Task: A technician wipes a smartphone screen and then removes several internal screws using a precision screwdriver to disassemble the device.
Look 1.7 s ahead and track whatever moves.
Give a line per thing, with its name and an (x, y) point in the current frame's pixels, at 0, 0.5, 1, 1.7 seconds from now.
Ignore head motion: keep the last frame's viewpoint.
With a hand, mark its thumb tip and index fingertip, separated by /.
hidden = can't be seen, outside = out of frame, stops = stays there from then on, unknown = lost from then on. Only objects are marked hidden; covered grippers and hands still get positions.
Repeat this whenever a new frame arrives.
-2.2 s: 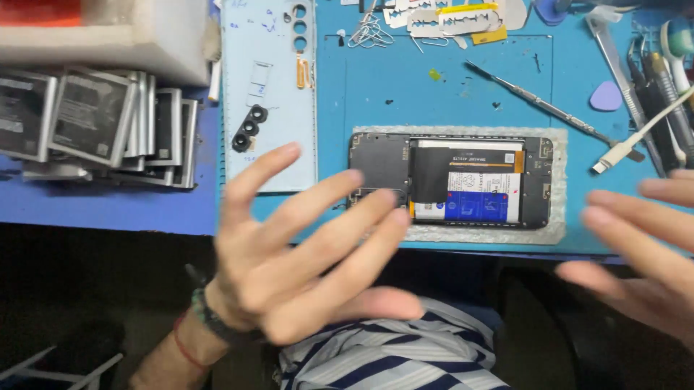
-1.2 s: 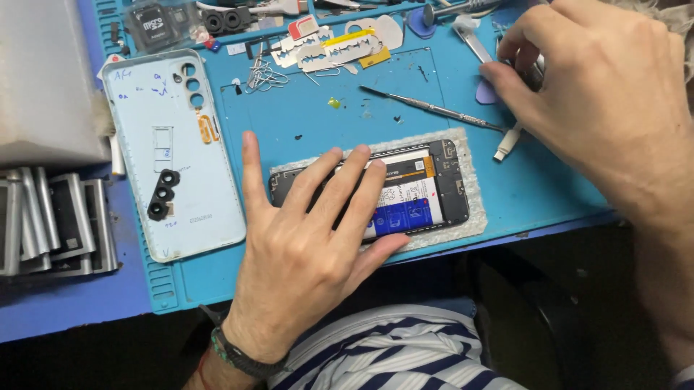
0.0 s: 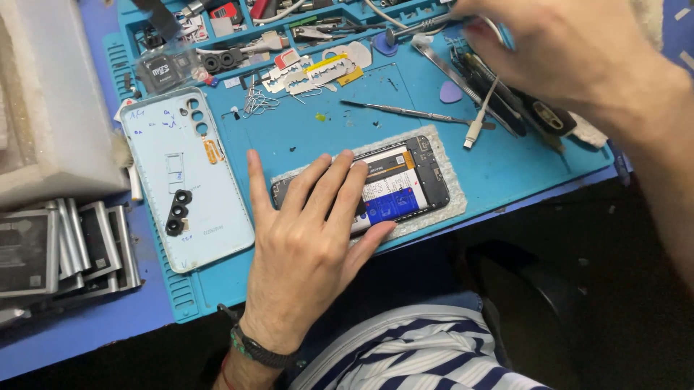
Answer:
dark precision screwdriver: hidden hidden (501, 138) (510, 124)
left hand: (393, 220)/(359, 168) (394, 211)/(354, 156) (401, 201)/(353, 141) (466, 166)/(460, 124)

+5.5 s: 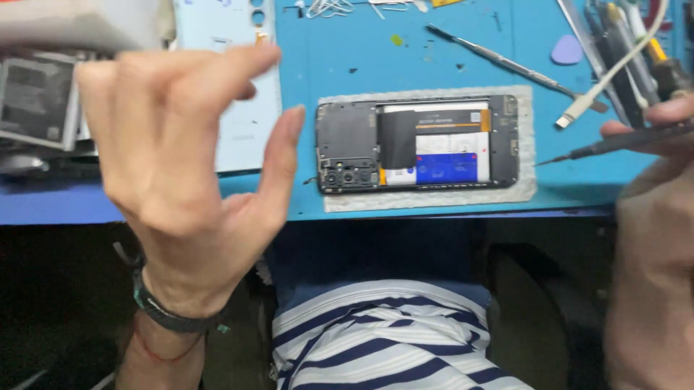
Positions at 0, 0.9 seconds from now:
left hand: (288, 91)/(260, 57) (572, 144)/(618, 88)
right hand: (672, 138)/(654, 114) (529, 177)/(558, 104)

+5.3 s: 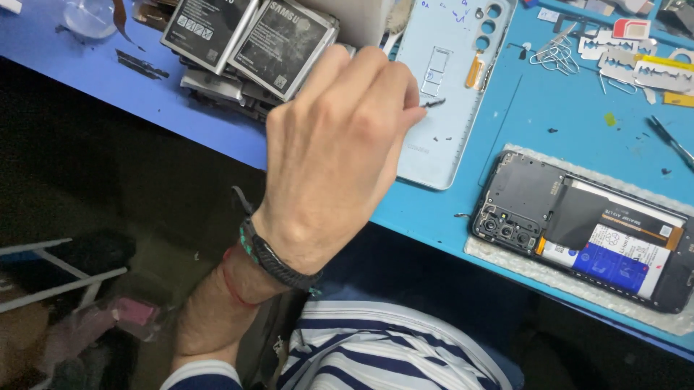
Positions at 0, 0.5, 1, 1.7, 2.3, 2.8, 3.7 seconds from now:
black triple camera lens bracket: (432, 104) (435, 76) (438, 91) stops
left hand: (426, 116)/(397, 112) (435, 89)/(411, 72) (494, 140)/(502, 139) (666, 280)/(671, 261) (671, 278)/(675, 261) (676, 282)/(670, 258) outside

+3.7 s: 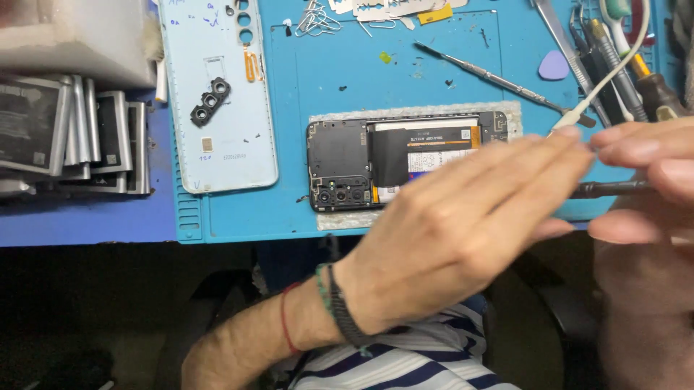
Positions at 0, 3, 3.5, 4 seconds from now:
dark precision screwdriver: (618, 188) hidden hidden (600, 164)
left hand: (578, 221)/(584, 151) (481, 169)/(484, 217) (228, 120)/(206, 122) (272, 130)/(272, 119)

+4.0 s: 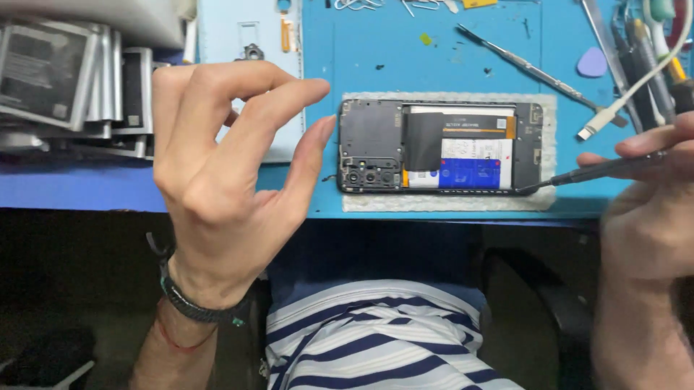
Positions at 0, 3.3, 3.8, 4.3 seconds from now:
dark precision screwdriver: (618, 167) (613, 173) (624, 152) (638, 125)
left hand: (317, 99)/(319, 87) (483, 149)/(486, 200) (277, 87)/(250, 93) (392, 128)/(383, 96)
right hand: (682, 148)/(662, 134) (603, 147)/(590, 77) unknown

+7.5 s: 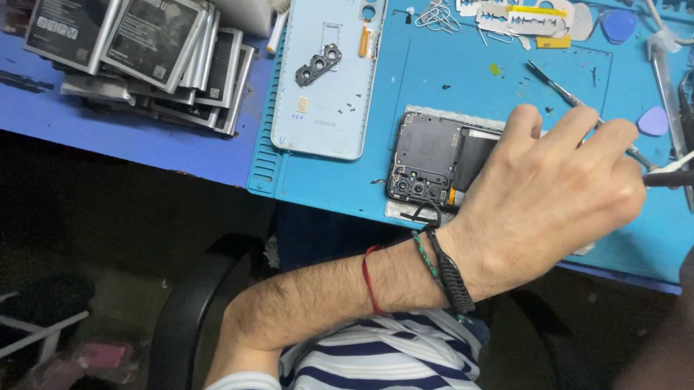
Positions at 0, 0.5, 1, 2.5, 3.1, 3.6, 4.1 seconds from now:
dark precision screwdriver: hidden hidden (687, 183) (662, 176) (692, 177) (683, 177) outside
left hand: (578, 159)/(588, 209) (537, 108)/(543, 123) (331, 93)/(351, 77) outside/(654, 164) outside/(660, 151) (577, 166)/(567, 178) (534, 159)/(560, 181)

